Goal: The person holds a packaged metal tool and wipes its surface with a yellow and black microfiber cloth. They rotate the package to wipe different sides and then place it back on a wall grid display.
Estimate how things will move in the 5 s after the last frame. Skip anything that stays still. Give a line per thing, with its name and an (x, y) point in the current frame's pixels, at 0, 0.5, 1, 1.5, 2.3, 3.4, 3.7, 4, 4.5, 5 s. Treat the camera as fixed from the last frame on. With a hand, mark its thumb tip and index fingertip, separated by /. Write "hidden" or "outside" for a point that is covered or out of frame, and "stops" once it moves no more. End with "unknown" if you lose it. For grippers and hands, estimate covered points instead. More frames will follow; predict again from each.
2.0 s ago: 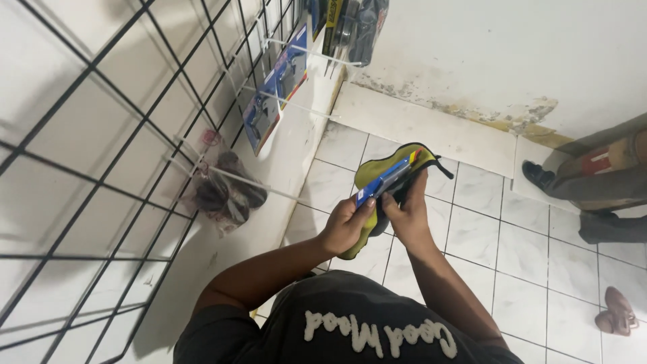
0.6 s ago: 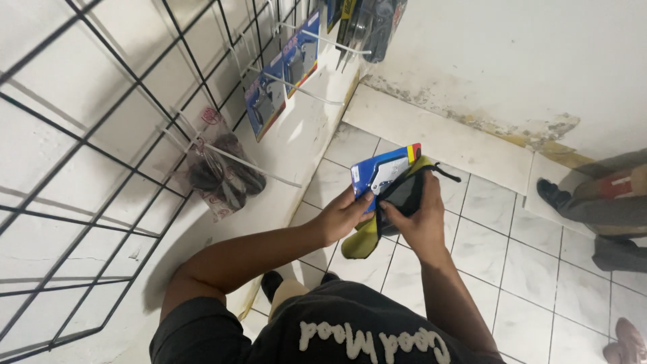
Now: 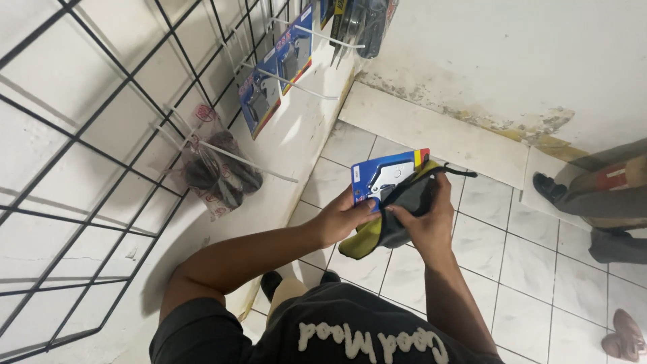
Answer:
yellow and black microfiber cloth: (396, 212) (408, 218) (407, 223) (392, 227) (367, 236) (382, 242) (378, 233) (376, 238) (398, 224) (393, 222)
left hand: (370, 205)/(376, 180) (373, 201)/(379, 175) (369, 200)/(373, 174) (368, 196)/(367, 168) (378, 194)/(369, 166) (372, 200)/(359, 141) (373, 199)/(365, 144) (372, 201)/(364, 145) (370, 200)/(360, 142) (371, 203)/(363, 147)
right hand: (387, 210)/(433, 167) (401, 206)/(437, 176) (408, 206)/(440, 178) (399, 201)/(414, 188) (391, 202)/(389, 212) (404, 204)/(401, 214) (392, 208)/(398, 205) (403, 205)/(399, 212) (411, 205)/(426, 196) (398, 197)/(429, 180)

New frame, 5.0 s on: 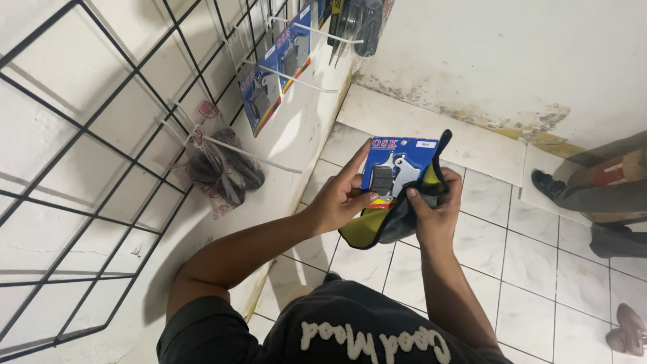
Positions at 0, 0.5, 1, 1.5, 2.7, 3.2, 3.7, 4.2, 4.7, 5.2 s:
blue OSK brake pad package: (397, 171) (392, 164) (401, 169) (403, 174) (400, 169) (405, 169) (400, 170) (388, 160) (382, 162) (379, 167)
yellow and black microfiber cloth: (396, 214) (417, 200) (393, 218) (393, 218) (390, 213) (389, 214) (385, 218) (398, 196) (375, 211) (371, 225)
left hand: (375, 195)/(367, 138) (372, 188)/(358, 131) (378, 202)/(375, 147) (378, 206)/(378, 151) (375, 205)/(377, 158) (380, 205)/(386, 162) (377, 194)/(375, 144) (378, 206)/(364, 142) (373, 197)/(368, 163) (354, 204)/(350, 146)
right hand: (401, 190)/(432, 172) (448, 201)/(441, 184) (393, 204)/(423, 178) (393, 204)/(426, 182) (386, 199)/(423, 173) (391, 186)/(432, 177) (398, 192)/(419, 174) (398, 192)/(408, 177) (394, 195)/(401, 182) (388, 203)/(408, 185)

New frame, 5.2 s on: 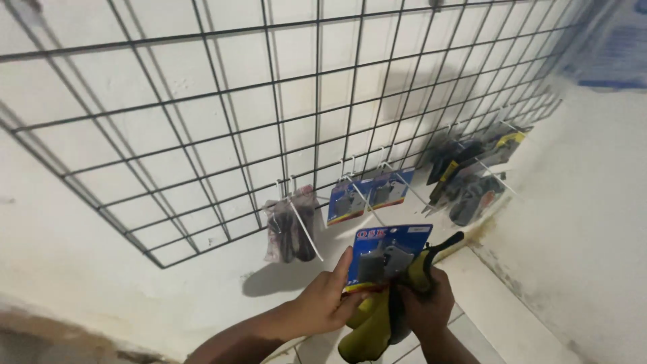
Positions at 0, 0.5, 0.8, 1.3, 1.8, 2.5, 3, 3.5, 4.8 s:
blue OSK brake pad package: (387, 257) (402, 213) (409, 171) (426, 100) (413, 70) (395, 75) (387, 82) (384, 85) hidden
yellow and black microfiber cloth: (386, 311) (393, 300) (397, 281) (406, 247) (408, 210) (405, 211) (402, 218) (398, 215) outside
left hand: (359, 298)/(351, 246) (363, 263)/(354, 199) (368, 226)/(360, 147) (378, 160)/(366, 79) (390, 111)/(385, 37) (376, 113)/(369, 46) (370, 122)/(359, 56) (369, 121)/(357, 57) outside
right hand: (403, 288)/(421, 270) (414, 258)/(438, 232) (413, 218)/(448, 195) (432, 157)/(466, 127) (432, 98)/(459, 66) (416, 100)/(429, 73) (408, 111)/(420, 83) (406, 112)/(418, 85) outside

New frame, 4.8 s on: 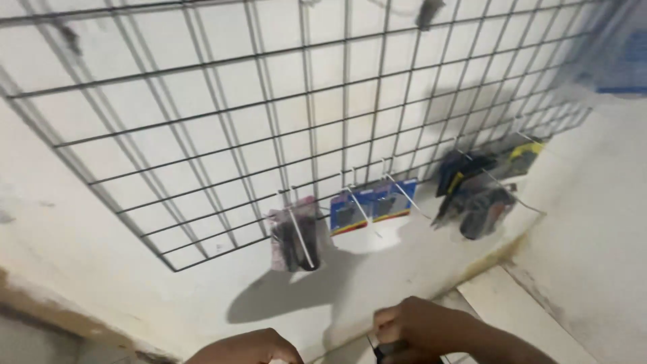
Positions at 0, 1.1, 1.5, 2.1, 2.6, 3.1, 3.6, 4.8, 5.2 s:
yellow and black microfiber cloth: (392, 354) (361, 281) (369, 304) (399, 305) (400, 314) (455, 269) (380, 245) (378, 252) (377, 239)
blue OSK brake pad package: (350, 211) (355, 227) (366, 265) (388, 259) (382, 238) (384, 236) (372, 236) (370, 216) (382, 216)
left hand: outside/(311, 361) (341, 249)/(334, 228) (348, 284)/(347, 268) (391, 288)/(372, 237) (363, 230)/(402, 222) (360, 220)/(402, 218) (372, 248)/(374, 223) (348, 208)/(385, 204) (375, 272)/(379, 226)
right hand: (387, 355)/(396, 347) (373, 235)/(377, 218) (384, 268)/(389, 251) (398, 295)/(405, 283) (454, 278)/(442, 264) (485, 278)/(488, 259) (368, 257)/(384, 222) (377, 264)/(377, 238) (357, 257)/(371, 221)

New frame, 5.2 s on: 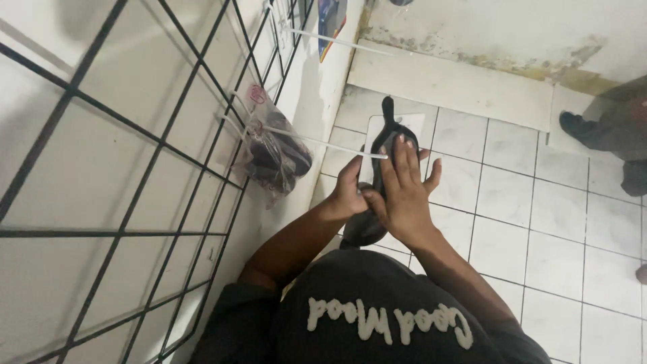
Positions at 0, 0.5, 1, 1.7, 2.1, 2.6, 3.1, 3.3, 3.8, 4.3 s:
yellow and black microfiber cloth: (382, 177) (378, 149) (375, 160) (386, 171) (386, 163) (384, 170) (382, 193) (388, 212) (392, 210) (396, 170)
blue OSK brake pad package: (389, 150) (397, 135) (385, 138) (396, 153) (406, 157) (407, 161) (387, 175) (379, 181) (387, 174) (381, 161)
left hand: (381, 213)/(383, 161) (382, 192)/(377, 153) (351, 145)/(390, 122) (373, 169)/(394, 140) (369, 162)/(380, 144) (369, 168)/(381, 153) (371, 169)/(384, 159) (377, 170)/(389, 158) (380, 165)/(392, 146) (372, 160)/(379, 130)
right hand: (359, 197)/(376, 156) (348, 177)/(358, 137) (348, 196)/(355, 157) (359, 205)/(369, 162) (355, 196)/(364, 153) (366, 190)/(365, 156) (370, 170)/(362, 146) (379, 164)/(374, 155) (411, 147)/(406, 126) (382, 175)/(394, 139)

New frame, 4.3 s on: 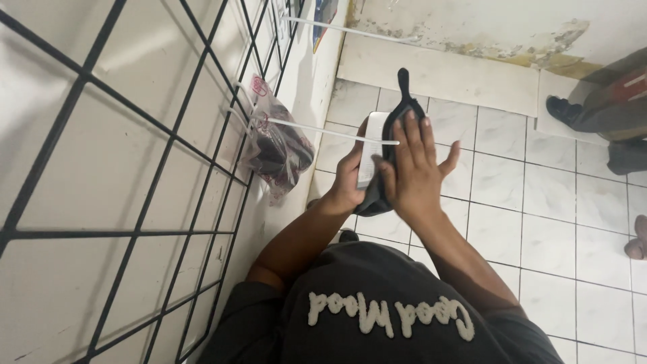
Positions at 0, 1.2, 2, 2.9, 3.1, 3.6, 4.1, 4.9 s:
yellow and black microfiber cloth: (392, 157) (397, 151) (378, 165) (379, 176) (379, 171) (375, 175) (394, 164) (379, 168)
blue OSK brake pad package: (376, 150) (378, 144) (384, 136) (386, 138) (379, 132) (383, 135) (376, 146) (384, 144)
left hand: (368, 148)/(374, 119) (359, 138)/(379, 140) (358, 143)/(368, 138) (363, 140)/(379, 138) (358, 137)/(376, 135) (358, 135)/(379, 134) (358, 138)/(381, 136) (354, 140)/(373, 137)
right hand: (378, 163)/(389, 126) (381, 164)/(395, 125) (372, 185)/(359, 170) (373, 193)/(357, 184) (384, 189)/(366, 180) (377, 193)/(356, 180) (391, 165)/(394, 129) (369, 186)/(377, 149)

